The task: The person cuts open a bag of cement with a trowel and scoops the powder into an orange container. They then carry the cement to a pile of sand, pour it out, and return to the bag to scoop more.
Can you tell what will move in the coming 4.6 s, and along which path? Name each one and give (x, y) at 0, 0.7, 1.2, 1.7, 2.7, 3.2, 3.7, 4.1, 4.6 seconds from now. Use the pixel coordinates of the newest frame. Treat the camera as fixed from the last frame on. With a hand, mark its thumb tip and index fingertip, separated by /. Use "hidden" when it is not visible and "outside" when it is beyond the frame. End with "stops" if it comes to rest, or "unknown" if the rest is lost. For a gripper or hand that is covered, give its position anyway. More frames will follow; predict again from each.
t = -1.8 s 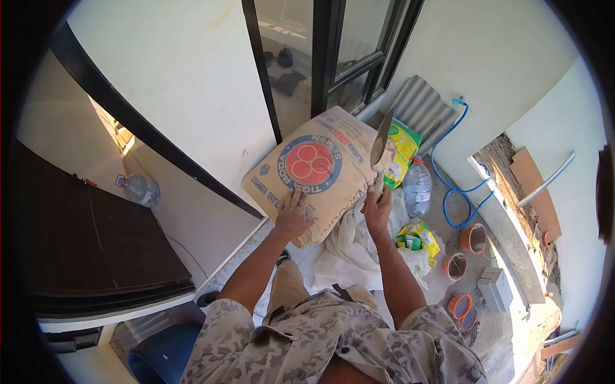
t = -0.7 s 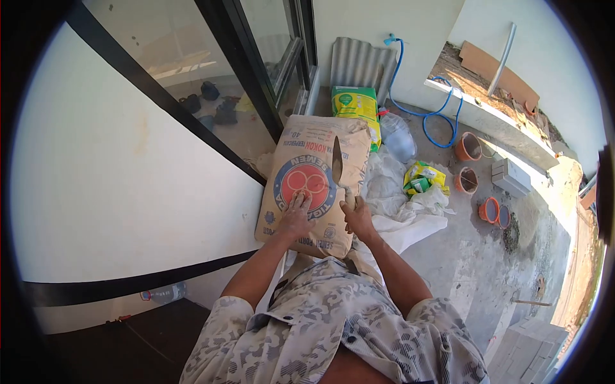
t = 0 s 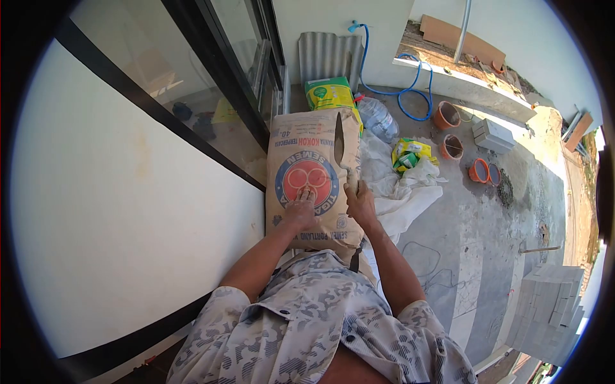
metal trowel with wooden handle: (341, 160) (355, 171) (348, 200) (340, 161) (340, 173) (345, 194) (350, 200) (357, 170) (360, 124)
right hand: (347, 185)/(352, 188) (356, 207)/(360, 208) (356, 227)/(362, 218) (349, 178)/(352, 183) (357, 186)/(359, 190) (363, 208)/(366, 210) (370, 216)/(373, 223) (379, 184)/(384, 177) (382, 139)/(374, 126)

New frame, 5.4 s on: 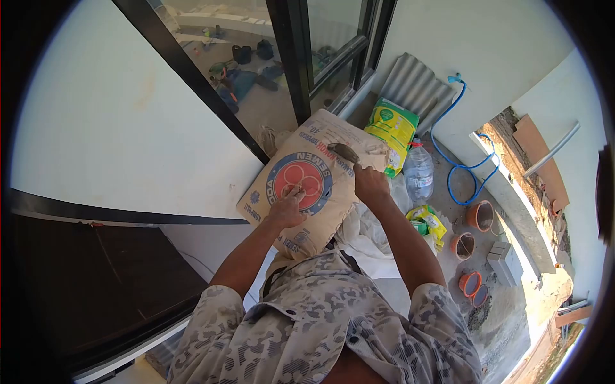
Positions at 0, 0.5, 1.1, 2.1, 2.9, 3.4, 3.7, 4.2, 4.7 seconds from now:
metal trowel with wooden handle: (352, 159) (356, 162) (358, 164) (389, 192) (371, 183) (377, 191) (371, 205) (365, 198) (365, 169)
right hand: (363, 176)/(362, 170) (369, 184)/(367, 177) (371, 186)/(368, 176) (393, 224)/(397, 207) (389, 210)/(384, 196) (384, 223)/(384, 205) (375, 237)/(379, 221) (370, 232)/(375, 216) (367, 198)/(372, 182)

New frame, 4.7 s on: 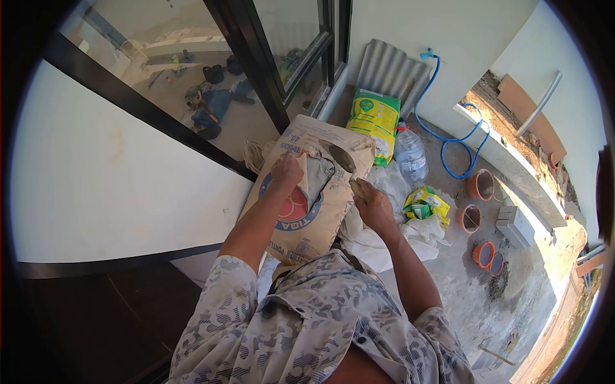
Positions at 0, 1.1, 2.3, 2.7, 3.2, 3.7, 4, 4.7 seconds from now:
metal trowel with wooden handle: (350, 169) (357, 187) (382, 195) (372, 193) (371, 193) (370, 191) (372, 185) (383, 194)
left hand: (297, 163)/(291, 159) (307, 214)/(305, 212) (247, 170)/(246, 168) (253, 159)/(248, 141) (304, 151)/(307, 144) (306, 149)/(306, 145) (303, 140)/(302, 138) (268, 138)/(269, 133)
right hand: (357, 198)/(360, 181) (365, 219)/(368, 202) (387, 226)/(392, 211) (379, 225)/(383, 209) (376, 228)/(381, 211) (376, 226)/(381, 209) (377, 220)/(382, 203) (385, 229)/(391, 212)

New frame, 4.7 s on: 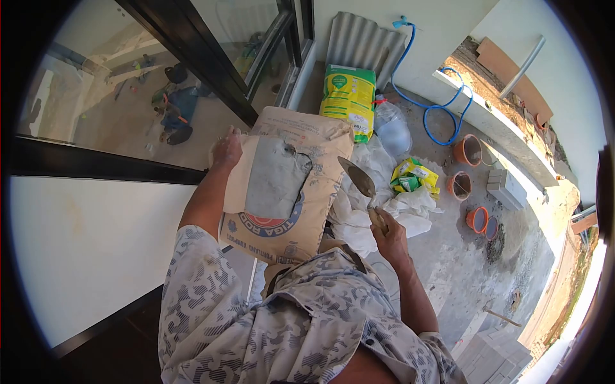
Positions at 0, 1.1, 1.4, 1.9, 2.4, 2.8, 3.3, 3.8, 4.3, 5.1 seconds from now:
metal trowel with wooden handle: (367, 190) (336, 205) (362, 216) (356, 222) (334, 242) (307, 240) (289, 217) (276, 193) (272, 190) (291, 214)
left hand: (235, 141)/(235, 135) (234, 176)/(233, 176) (230, 172)/(236, 173) (238, 214)/(231, 204) (249, 250)/(234, 234) (251, 256)/(234, 237) (254, 260)/(235, 238) unknown
right hand: (374, 227)/(378, 209) (348, 237)/(351, 218) (368, 249)/(372, 232) (361, 258)/(367, 242) (340, 275)/(347, 263) (315, 267)/(319, 253) (294, 232)/(297, 227) (280, 198)/(283, 195) (279, 205)/(281, 202) (295, 239)/(296, 225)

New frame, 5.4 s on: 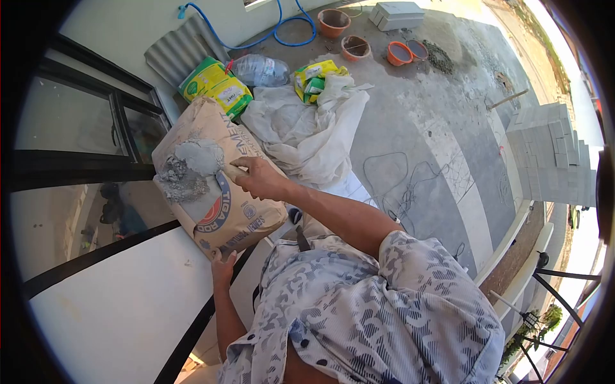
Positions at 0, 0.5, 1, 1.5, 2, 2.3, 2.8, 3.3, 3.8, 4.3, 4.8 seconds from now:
metal trowel with wooden handle: (213, 163) (328, 106) (445, 63) (484, 49) (495, 44) (495, 37) (488, 26) (470, 23) (474, 19) (469, 18) (455, 22)
left hand: (235, 252)/(218, 250) (208, 239)/(196, 238) (322, 139)/(306, 131) (370, 108)/(364, 110) (417, 20)/(412, 21) (444, 65)/(444, 66) (450, 28)/(446, 30) (497, 65)/(497, 68) (497, 59)/(496, 63) (495, 83)/(493, 87) (492, 93)/(491, 93)
right hand: (237, 179)/(233, 167) (350, 125)/(341, 119) (456, 77)/(446, 76) (488, 56)/(485, 56) (497, 50)/(495, 50) (498, 41)/(495, 42) (491, 29)/(489, 30) (473, 25)/(472, 25) (476, 22)/(475, 22) (474, 25)/(474, 26) (462, 27)/(462, 27)

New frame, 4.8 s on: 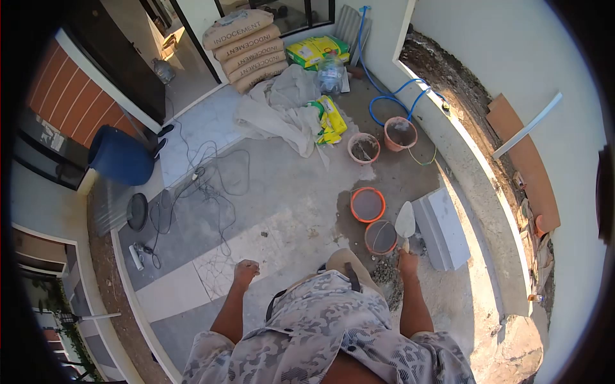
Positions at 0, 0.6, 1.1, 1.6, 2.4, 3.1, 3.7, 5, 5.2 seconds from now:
metal trowel with wooden handle: (406, 230) (377, 173) (377, 176) (351, 249) (369, 331) (426, 358) (470, 335) (500, 323) (498, 314)
left hand: (256, 264)/(257, 265) (238, 220)/(238, 222) (227, 192)/(227, 194) (244, 155)/(244, 156) (339, 316)/(336, 312) (411, 363)/(405, 365) (458, 341)/(463, 334) (498, 329)/(495, 331) (498, 317)/(495, 319)
right hand: (399, 248)/(400, 251) (371, 186)/(372, 190) (362, 187)/(362, 192) (331, 251)/(330, 256) (344, 335)/(355, 336) (405, 363)/(410, 364) outside (500, 379)/(498, 380) (524, 351)/(523, 351)

